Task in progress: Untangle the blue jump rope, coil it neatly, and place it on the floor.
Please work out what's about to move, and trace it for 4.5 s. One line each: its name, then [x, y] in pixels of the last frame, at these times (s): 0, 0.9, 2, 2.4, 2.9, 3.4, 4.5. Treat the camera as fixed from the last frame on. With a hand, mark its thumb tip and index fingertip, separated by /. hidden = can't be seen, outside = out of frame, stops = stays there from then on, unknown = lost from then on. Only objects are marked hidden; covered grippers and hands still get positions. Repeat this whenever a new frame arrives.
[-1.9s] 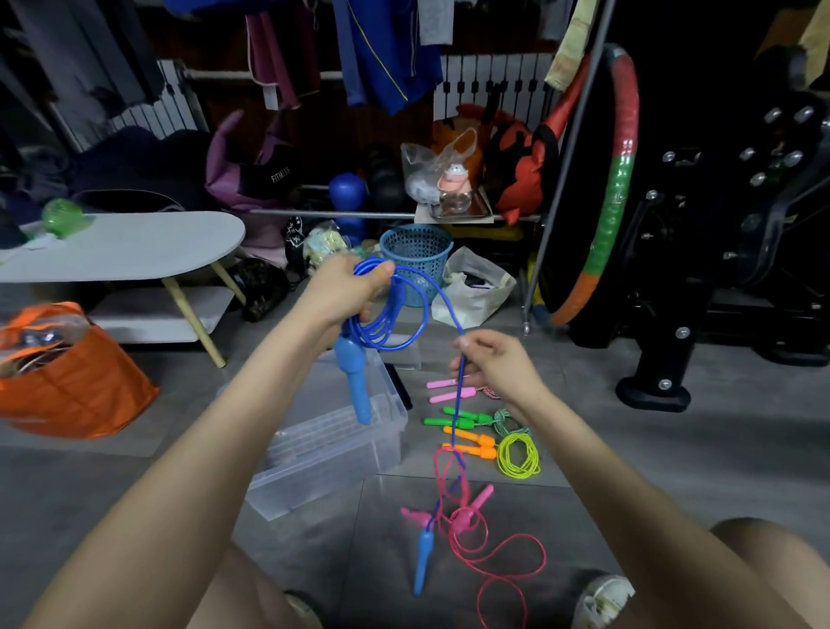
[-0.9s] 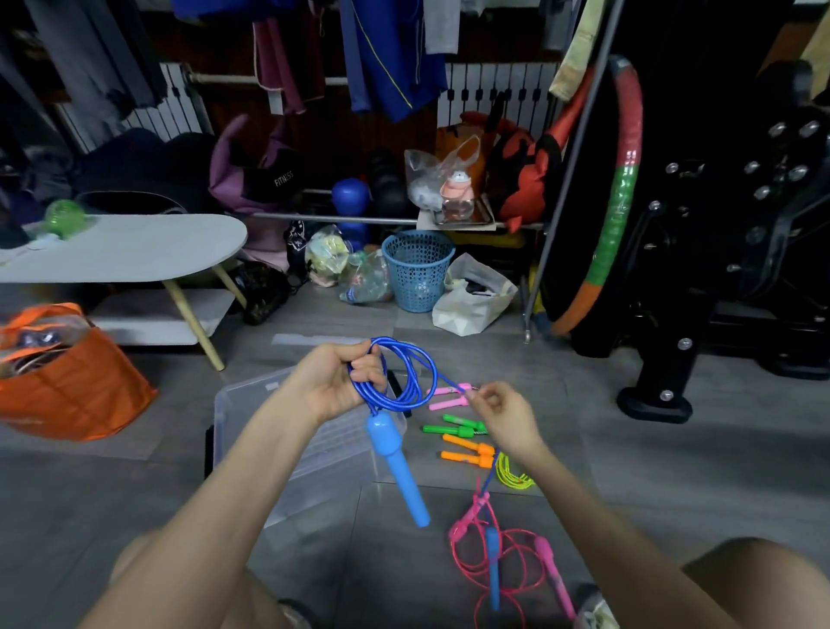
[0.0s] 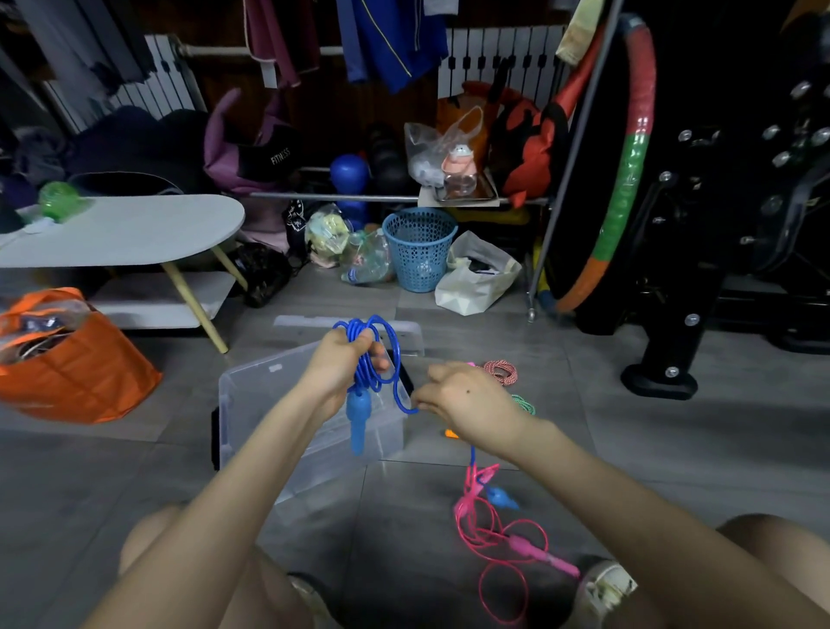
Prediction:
blue jump rope: [372, 363] [421, 405] [378, 368] [369, 362] [404, 388] [398, 384] [401, 335]
pink jump rope with solid pink cord: [493, 529] [498, 520] [489, 520] [472, 527] [456, 528] [464, 513] [489, 529]
left hand: [367, 331]/[376, 345] [424, 385]/[416, 389] [369, 337]/[365, 342] [378, 342]/[374, 355] [418, 364]/[417, 373] [397, 353]/[385, 353] [404, 302]/[394, 303]
right hand: [436, 428]/[432, 419] [469, 374]/[451, 361] [460, 399]/[474, 401] [443, 437]/[423, 424] [418, 378]/[426, 354] [484, 392]/[475, 390] [456, 364]/[465, 383]

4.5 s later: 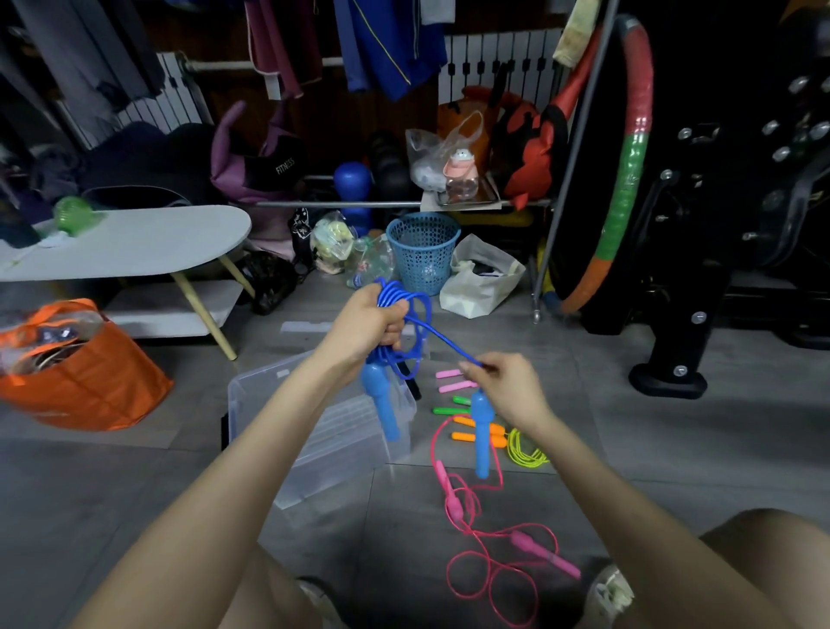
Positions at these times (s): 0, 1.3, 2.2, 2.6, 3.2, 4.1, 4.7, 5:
blue jump rope: [402, 337] [396, 364] [416, 391] [432, 369] [436, 351] [409, 395] [443, 377] [434, 373]
left hand: [404, 305]/[395, 306] [385, 331]/[362, 334] [420, 335]/[400, 362] [423, 313]/[411, 329] [418, 295]/[406, 309] [408, 355]/[396, 367] [438, 325]/[430, 340] [423, 315]/[417, 334]
right hand: [458, 365]/[467, 384] [477, 414]/[476, 409] [495, 284]/[489, 292] [457, 309]/[454, 327] [440, 382]/[455, 314] [526, 373]/[524, 344] [460, 331]/[453, 322] [444, 410]/[444, 348]

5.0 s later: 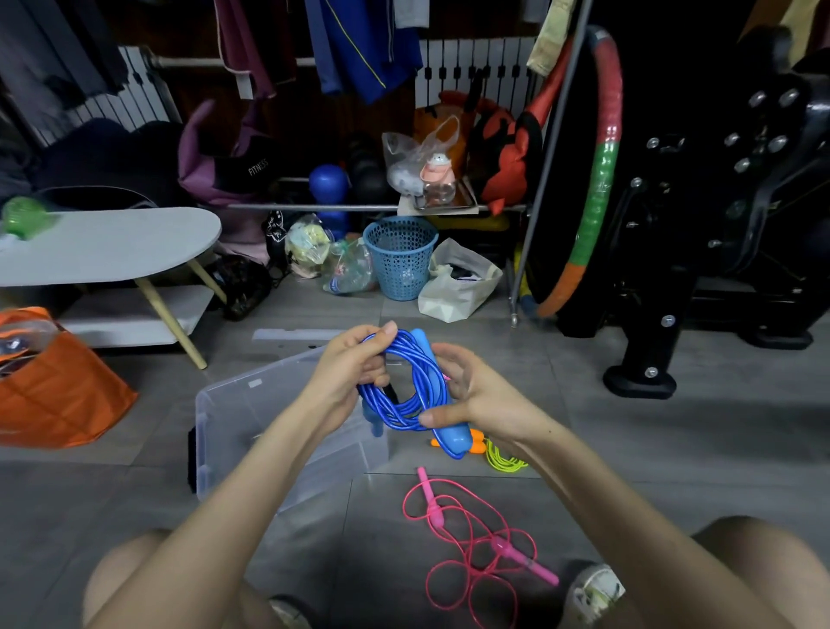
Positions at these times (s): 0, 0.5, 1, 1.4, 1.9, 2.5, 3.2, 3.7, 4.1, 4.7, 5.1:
blue jump rope: [409, 386] [428, 394] [422, 380] [432, 386] [425, 335] [394, 333] [419, 337] [440, 337] [473, 331] [446, 372] [434, 364]
left hand: [396, 327]/[390, 346] [420, 342]/[412, 364] [407, 333]/[401, 354] [422, 325]/[424, 355] [393, 290]/[400, 317] [364, 286]/[366, 314] [390, 272]/[395, 299] [387, 313]/[434, 341] [396, 413]/[408, 386] [366, 323]/[363, 314] [391, 352]/[373, 327]
right hand: [418, 425]/[418, 360] [482, 420]/[445, 379] [475, 367]/[496, 355] [458, 368]/[445, 325] [467, 288]/[484, 280] [437, 369]/[444, 386] [447, 387]/[456, 317] [442, 305]/[434, 301] [476, 297]/[469, 293] [455, 347]/[445, 344] [449, 340]/[442, 332]

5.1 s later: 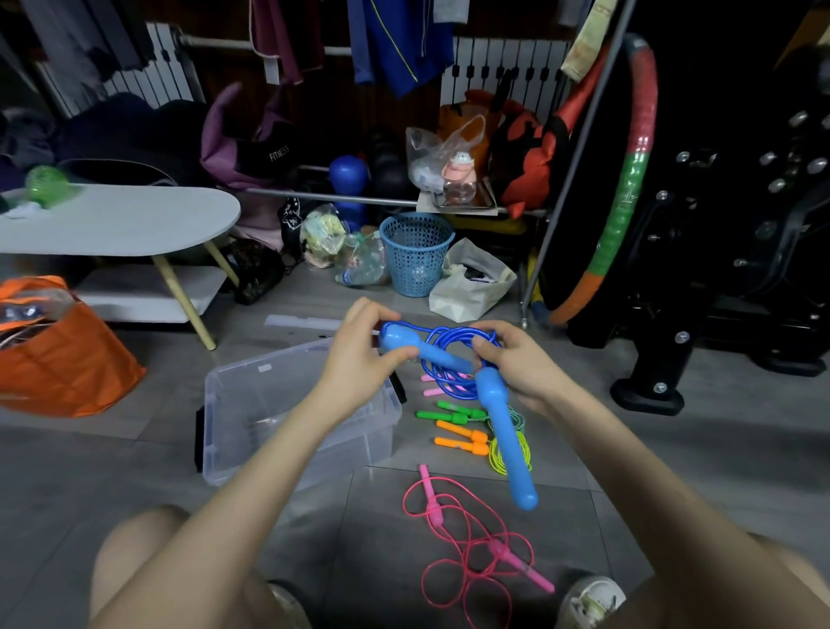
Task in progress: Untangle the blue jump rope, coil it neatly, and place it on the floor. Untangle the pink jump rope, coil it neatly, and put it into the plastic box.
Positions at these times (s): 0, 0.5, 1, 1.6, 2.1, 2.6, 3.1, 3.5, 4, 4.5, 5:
blue jump rope: [456, 363] [447, 356] [506, 325] [513, 347] [523, 385] [501, 418] [491, 423] [492, 413] [489, 419] stops
pink jump rope with solid pink cord: [468, 542] [468, 542] [468, 542] [468, 542] [468, 542] [468, 542] [468, 542] [468, 542] [465, 547] [466, 543] [475, 486]
left hand: [415, 347]/[399, 321] [441, 351]/[420, 315] [454, 374]/[462, 354] [472, 420]/[466, 332] [479, 420]/[476, 364] [469, 425]/[475, 401] [463, 431]/[467, 411] [459, 430]/[454, 410] [440, 496]/[429, 495] [457, 503]/[454, 499] [472, 448]/[473, 445]
right hand: [472, 340]/[465, 331] [463, 325]/[451, 318] [532, 295]/[532, 278] [553, 311]/[549, 305] [559, 368]/[553, 361] [523, 410]/[522, 408] [508, 412]/[507, 412] [518, 421]/[519, 424] [493, 491]/[494, 493] [481, 485]/[483, 483] [465, 464]/[469, 442]

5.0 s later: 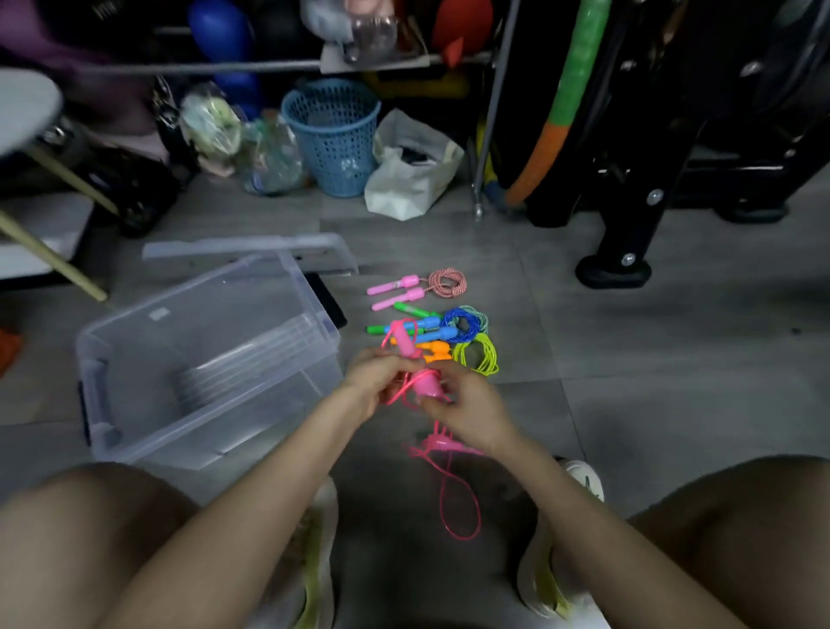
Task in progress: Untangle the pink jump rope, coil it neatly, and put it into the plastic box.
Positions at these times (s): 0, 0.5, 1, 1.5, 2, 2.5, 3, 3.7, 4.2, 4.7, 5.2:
pink jump rope with solid pink cord: [432, 415] [408, 453] [419, 450] [360, 240] [321, 238] [210, 174] [224, 273] [289, 258] [271, 262] [228, 266] [169, 293]
left hand: [422, 373]/[422, 371] [362, 351]/[352, 357] [458, 255]/[461, 251] [291, 240]/[303, 225] [245, 50]/[290, 106] outside [149, 112]/[212, 118] [237, 158]/[304, 176] [188, 162]/[241, 180] outside/[152, 83] [119, 169]/[142, 182]
right hand: [411, 399]/[416, 369] [494, 379]/[489, 358] [437, 200]/[449, 272] [505, 68]/[475, 84] [377, 81]/[386, 79] [471, 157]/[462, 165] [331, 253]/[364, 256] [340, 136]/[276, 81] [421, 221]/[420, 214] [417, 248]/[413, 247] [359, 320]/[373, 309]

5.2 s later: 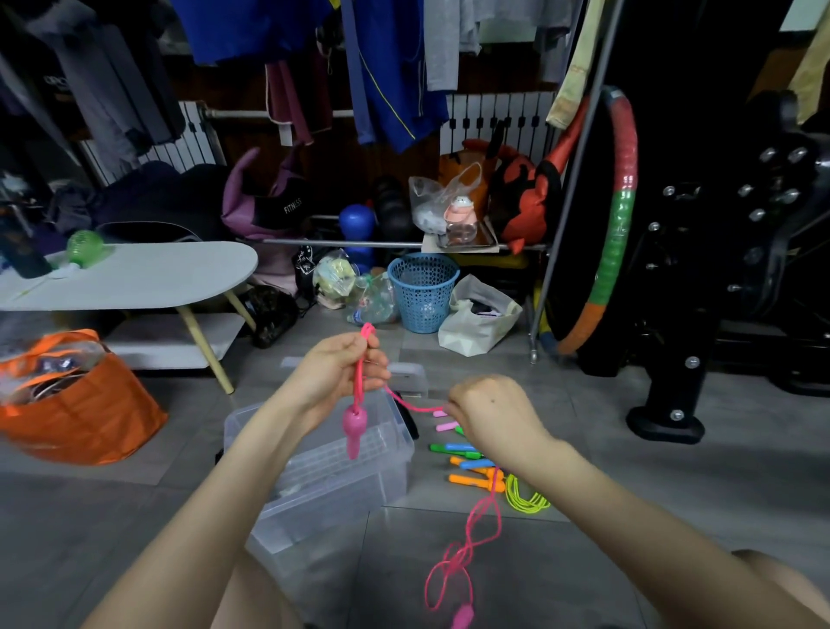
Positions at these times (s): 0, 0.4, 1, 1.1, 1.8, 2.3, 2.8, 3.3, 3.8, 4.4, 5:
pink jump rope with solid pink cord: [363, 396] [391, 402] [410, 382] [401, 377] [374, 398] [384, 400] [395, 399] [420, 427] [386, 383] [379, 397] [423, 418]
left hand: [367, 339]/[379, 347] [401, 348]/[410, 366] [405, 333]/[403, 338] [390, 327]/[392, 335] [368, 341]/[381, 347] [379, 344]/[391, 357] [405, 354]/[415, 370] [424, 380]/[437, 395] [371, 333]/[382, 341] [378, 350]/[390, 360] [424, 379]/[434, 384]
right hand: [458, 425]/[469, 418] [410, 365]/[418, 365] [486, 408]/[485, 412] [494, 422]/[495, 427] [464, 431]/[473, 426] [439, 400]/[438, 400] [417, 376]/[411, 374] [471, 380]/[449, 367] [493, 401]/[491, 424] [427, 402]/[424, 401] [454, 380]/[438, 354]

